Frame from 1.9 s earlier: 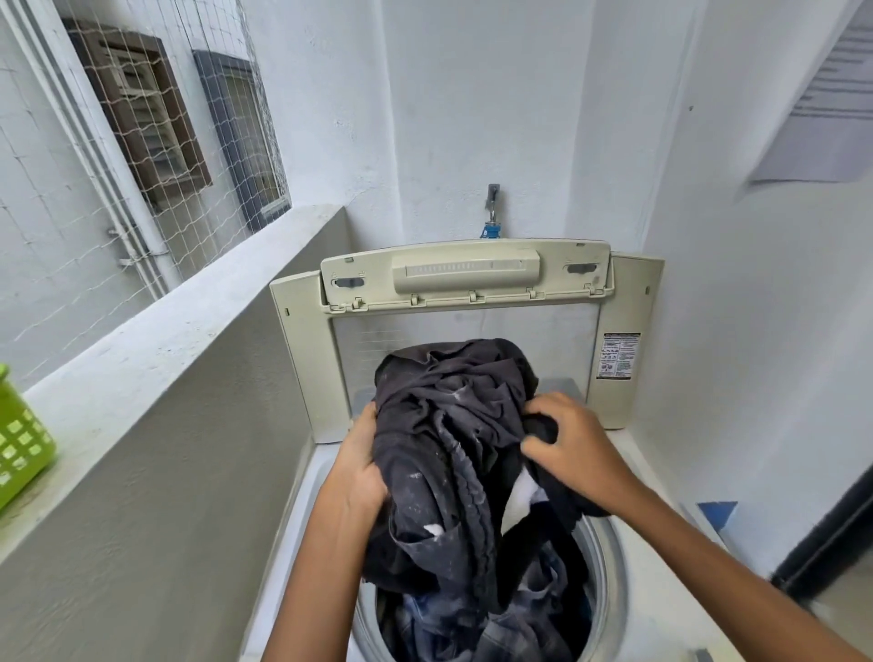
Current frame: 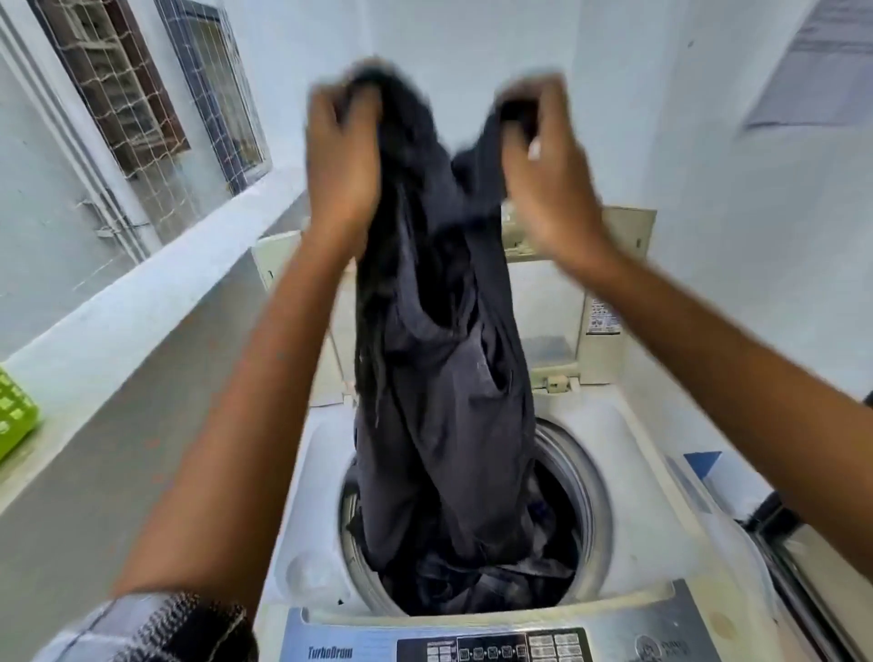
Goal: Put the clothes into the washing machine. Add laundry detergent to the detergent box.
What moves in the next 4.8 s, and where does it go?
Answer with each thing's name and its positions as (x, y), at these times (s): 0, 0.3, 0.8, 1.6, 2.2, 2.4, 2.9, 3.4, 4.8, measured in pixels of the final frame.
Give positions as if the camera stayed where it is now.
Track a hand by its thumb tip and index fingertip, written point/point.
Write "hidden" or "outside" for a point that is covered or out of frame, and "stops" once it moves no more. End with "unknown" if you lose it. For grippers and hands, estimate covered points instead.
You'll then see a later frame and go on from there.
dark grey trousers: (439, 355) (475, 525) (473, 536) stops
white detergent drawer: hidden (460, 410) (460, 410) (460, 410) (466, 410) (468, 412) (467, 415) (464, 426) (451, 426)
left hand: (366, 106)/(371, 106) (442, 542)/(427, 514) (453, 505)/(441, 474) (459, 445)/(459, 461) (441, 397)/(453, 417) (438, 397)/(452, 416) (434, 397)/(444, 422) (434, 412)/(440, 428) (343, 542)/(362, 530)
right hand: (511, 119)/(498, 105) (539, 558)/(532, 537) (498, 502)/(488, 477) (492, 450)/(485, 452) (486, 391)/(478, 409) (487, 391)/(477, 414) (488, 391)/(484, 416) (485, 408)/(486, 424) (403, 489)/(389, 498)

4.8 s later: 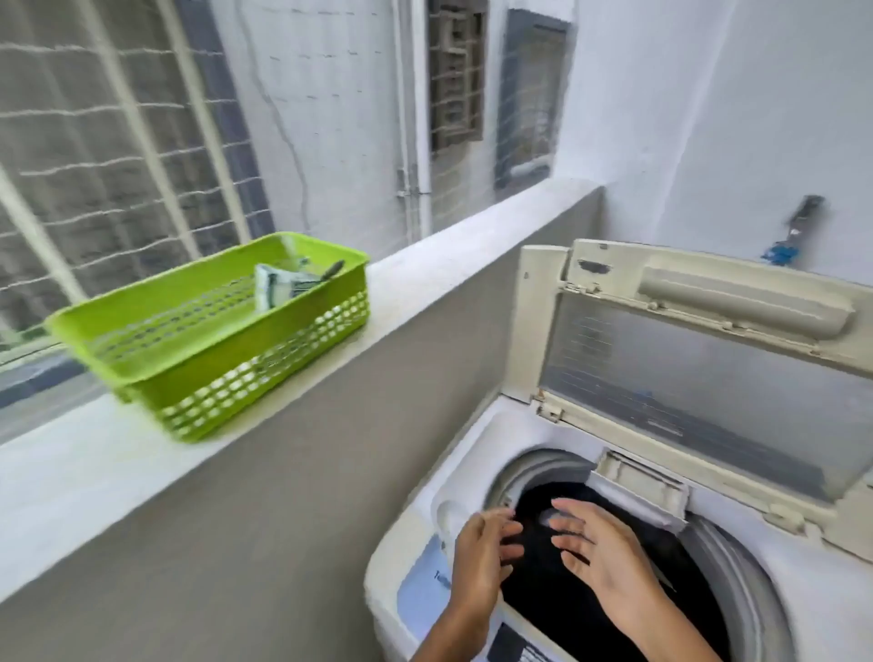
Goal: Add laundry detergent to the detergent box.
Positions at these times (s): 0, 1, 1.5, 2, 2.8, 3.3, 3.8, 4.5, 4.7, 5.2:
metal spoon: (325, 274) (345, 277) (350, 267) (342, 274) (346, 272) (363, 260) (369, 265) (345, 275) (343, 274) (356, 267)
white and green detergent packet: (282, 287) (282, 287) (290, 285) (285, 288) (290, 286) (295, 285) (296, 287) (301, 285) stops
left hand: (501, 515)/(518, 517) (260, 255)/(259, 241) (279, 294)/(291, 290) (274, 294)/(289, 315) (283, 293)/(267, 315) (283, 294)/(270, 315) (285, 292)/(270, 315) (283, 294)/(281, 315) stops
right hand: (565, 509)/(549, 508) (329, 251)/(331, 269) (340, 239)/(329, 234) (330, 247)/(317, 249) (338, 243)/(323, 261) (382, 231)/(361, 238) (391, 232)/(374, 243) (317, 243)/(334, 267) (322, 244)/(332, 265) (362, 223)/(349, 244)

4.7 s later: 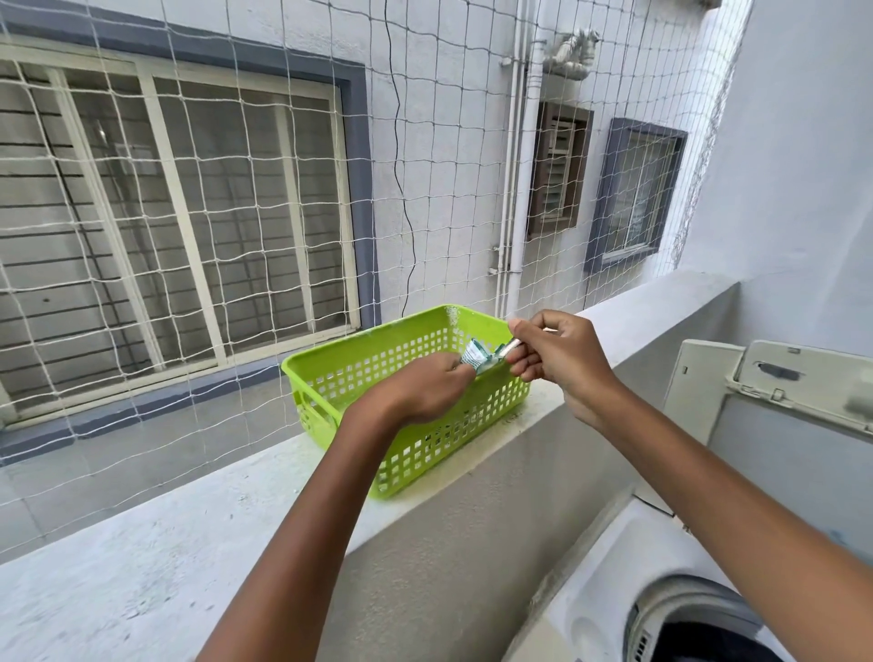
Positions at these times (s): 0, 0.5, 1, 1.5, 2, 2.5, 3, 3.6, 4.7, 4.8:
metal spoon: (506, 349) (522, 344) (531, 339) (533, 342) (580, 346) (790, 411) outside outside outside outside
left hand: (468, 364)/(461, 386) (470, 362)/(460, 384) (470, 361)/(459, 385) (469, 362)/(462, 384) (481, 347)/(468, 307) (671, 383)/(671, 337) (782, 554)/(793, 526) (772, 648)/(795, 628) (763, 649)/(774, 623) (763, 647)/(774, 621)
right hand: (511, 321)/(523, 342) (555, 306)/(544, 325) (581, 298)/(567, 315) (602, 303)/(586, 322) (663, 317)/(644, 332) outside outside outside outside outside

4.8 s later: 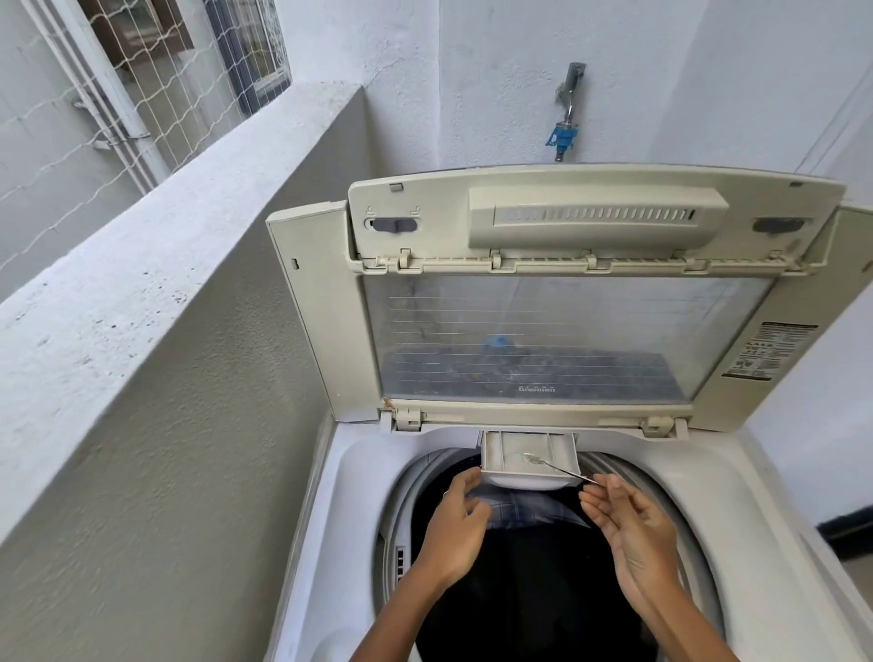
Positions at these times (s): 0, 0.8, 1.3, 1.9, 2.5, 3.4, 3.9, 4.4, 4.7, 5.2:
metal spoon: (557, 467) (528, 414) hidden hidden hidden hidden hidden hidden hidden hidden
left hand: (480, 507)/(482, 467) (416, 489)/(396, 417) unknown
right hand: (614, 481)/(598, 480) (640, 410)/(617, 419) unknown

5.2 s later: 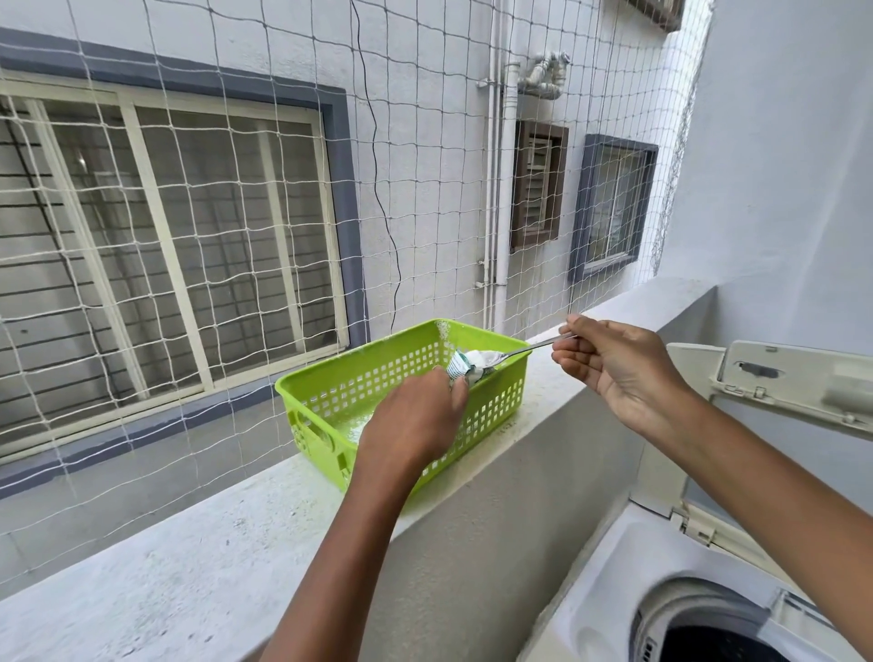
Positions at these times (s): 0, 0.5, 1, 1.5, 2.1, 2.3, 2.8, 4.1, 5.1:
metal spoon: (518, 351) (522, 349) (577, 358) (812, 398) outside outside outside outside (689, 392)
left hand: (463, 372)/(445, 397) (465, 372)/(444, 378) (498, 353)/(458, 315) (673, 392)/(662, 354) (789, 616)/(762, 605) (787, 630)/(765, 642) (803, 639)/outside (813, 642)/(830, 657) (612, 440)/(617, 410)
right hand: (566, 314)/(564, 329) (578, 317)/(573, 329) (642, 333)/(635, 345) outside outside outside outside outside (787, 395)/(803, 410)

